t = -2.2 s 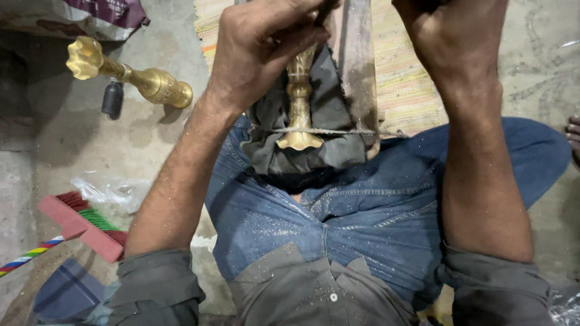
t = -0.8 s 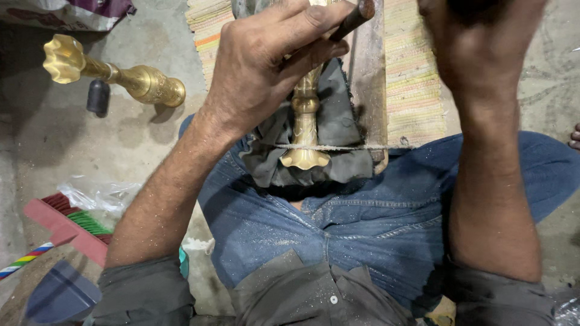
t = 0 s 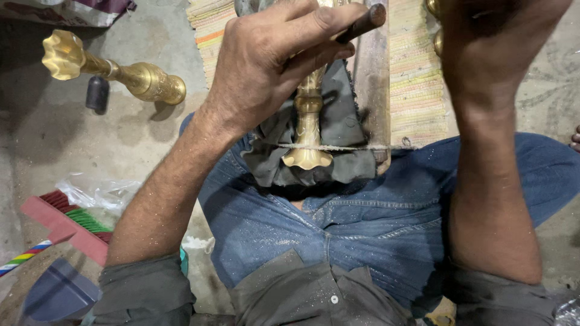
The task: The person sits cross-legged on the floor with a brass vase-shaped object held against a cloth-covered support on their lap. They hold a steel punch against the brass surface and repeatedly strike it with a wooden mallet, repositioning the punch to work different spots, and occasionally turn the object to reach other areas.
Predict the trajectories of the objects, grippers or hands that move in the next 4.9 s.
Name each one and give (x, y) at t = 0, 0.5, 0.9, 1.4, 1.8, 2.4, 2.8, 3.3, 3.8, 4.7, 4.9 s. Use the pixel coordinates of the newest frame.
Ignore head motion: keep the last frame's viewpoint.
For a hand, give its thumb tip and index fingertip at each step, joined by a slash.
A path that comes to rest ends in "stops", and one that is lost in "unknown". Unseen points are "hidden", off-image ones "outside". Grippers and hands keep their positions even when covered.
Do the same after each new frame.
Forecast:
steel punch: (356, 28) (356, 31) (343, 21) (359, 16) (338, 26) (310, 28) (239, 44) (336, 27) (345, 36) stops
wooden mallet: (485, 16) (488, 14) (492, 9) (446, 2) (484, 4) outside outside outside outside (404, 6) (399, 8)
engraved brass vase: (310, 85) (310, 85) (310, 85) (310, 85) (310, 85) (310, 85) (309, 60) (312, 92) stops
left hand: (345, 56)/(356, 20) (339, 59)/(350, 19) (336, 57)/(350, 23) (340, 48)/(344, 9) (329, 55)/(335, 22) (314, 51)/(309, 13) (255, 55)/(247, 27) (332, 58)/(332, 16) (337, 68)/(341, 30) (343, 63)/(342, 23) (344, 62)/(343, 25)
right hand: (463, 2)/outside (459, 8)/outside (463, 7)/(478, 8) (466, 3)/(473, 13) (471, 14)/(479, 26) (457, 11)/(473, 20) (317, 18)/outside (371, 0)/outside (428, 7)/outside (424, 2)/(438, 12) (426, 7)/(439, 1)

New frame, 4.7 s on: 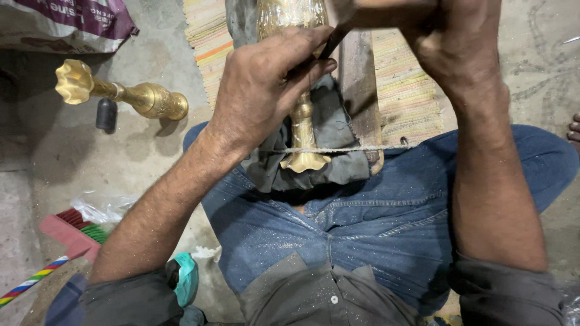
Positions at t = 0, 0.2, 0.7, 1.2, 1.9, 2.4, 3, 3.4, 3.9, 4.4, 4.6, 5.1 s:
wooden mallet: (388, 13) (383, 14) (410, 12) (434, 12) (427, 15) (433, 14) (439, 13) (423, 14) (464, 14) (482, 11) (471, 16) (478, 16)
right hand: (406, 7)/(421, 16) (409, 11)/(421, 5) (408, 10)/(422, 26) (416, 10)/(419, 20) (411, 19)/(421, 29) (412, 11)/(419, 31) (436, 12)/(431, 26) (438, 24)/(442, 39) (446, 23)/(457, 39) (460, 32)/(453, 30) (457, 36)/(444, 32) (454, 33)/(461, 37)

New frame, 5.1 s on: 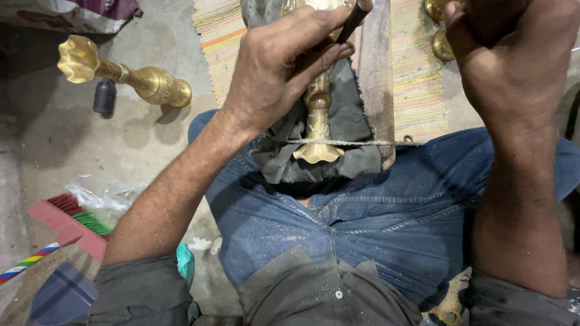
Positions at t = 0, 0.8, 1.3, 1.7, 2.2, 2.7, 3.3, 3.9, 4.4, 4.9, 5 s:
steel punch: (351, 24) (349, 24) (346, 25) (347, 21) (345, 23) (337, 21) (331, 22) (276, 25) (299, 53) (328, 32) (329, 32)
wooden mallet: (497, 18) (492, 19) (429, 19) (495, 13) (505, 10) (492, 5) (476, 3) outside outside outside outside
engraved brass vase: (319, 86) (319, 86) (319, 86) (319, 86) (319, 86) (319, 86) (319, 86) (319, 86) (318, 46) (321, 88) (321, 88)
left hand: (343, 57)/(345, 14) (342, 56)/(343, 15) (343, 56)/(341, 13) (339, 53)/(340, 12) (341, 54)/(339, 12) (338, 52)/(331, 13) (335, 52)/(325, 13) (296, 50)/(283, 22) (315, 71)/(303, 43) (332, 58)/(328, 29) (332, 59)/(324, 27)
right hand: (470, 33)/(478, 38) (458, 42)/(470, 30) (463, 40)/(472, 25) (482, 21)/(476, 16) (475, 27)/(476, 33) (460, 30)/(477, 15) (453, 17)/(462, 17) (378, 21)/outside (342, 21)/outside outside outside

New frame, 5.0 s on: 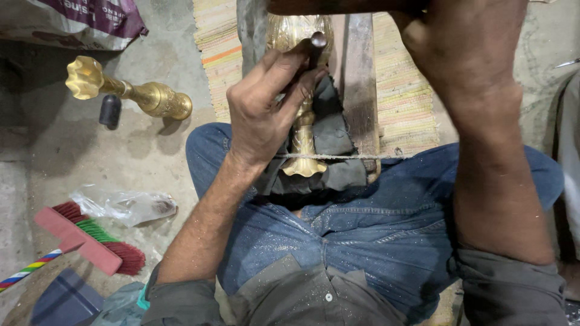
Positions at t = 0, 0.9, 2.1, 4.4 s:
steel punch: (314, 53) (314, 58) (311, 64) (303, 65)
wooden mallet: (349, 6) (419, 18) (333, 32) (330, 37)
left hand: (319, 78)/(310, 49) (317, 81)/(308, 55) (315, 83)/(306, 55) (309, 84)/(297, 54)
right hand: (401, 8)/(415, 6) (402, 22)/(416, 15) (401, 23)/(410, 16) (401, 33)/(408, 24)

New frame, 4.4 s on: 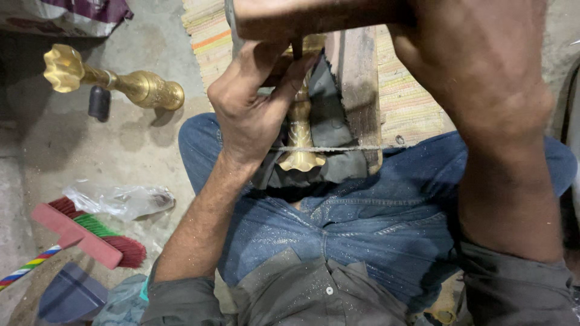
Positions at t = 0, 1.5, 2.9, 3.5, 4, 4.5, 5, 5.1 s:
steel punch: (297, 49) (293, 40) (294, 55) (243, 38) (275, 8) (331, 11) (335, 15) (335, 17)
wooden mallet: (326, 16) hidden (336, 12) outside outside outside (460, 2) (472, 5)
left hand: (304, 70)/(290, 37) (302, 65)/(290, 29) (300, 72)/(290, 41) (265, 55)/(252, 34) (303, 39)/outside (328, 44)/outside (327, 45)/(329, 5) (329, 44)/(331, 6)
right hand: (404, 10)/outside (416, 5)/(430, 19) (430, 2)/outside outside outside (455, 10)/outside (461, 6)/(471, 10) (459, 9)/(468, 11)

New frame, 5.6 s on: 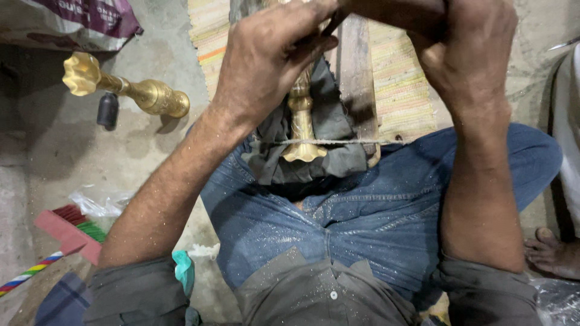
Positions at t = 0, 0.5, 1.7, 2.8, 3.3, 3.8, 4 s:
steel punch: (333, 23) (336, 21) (332, 27) (334, 31) (335, 36) (334, 42) (339, 37)
wooden mallet: (399, 11) (428, 14) (456, 18) (460, 22) (458, 26) (403, 29) (432, 31)
left hand: (329, 46)/(332, 4) (329, 48)/(335, 7) (328, 50)/(330, 15) (328, 59)/(329, 27) (325, 63)/(331, 32) (326, 65)/(337, 30) (325, 64)/(326, 35)
right hand: (439, 26)/(440, 14) (440, 14)/(440, 10) (433, 23)/(430, 27) (434, 27)/(431, 26) (432, 24)/(438, 35) (440, 21)/(446, 10) (440, 30)/(442, 20)

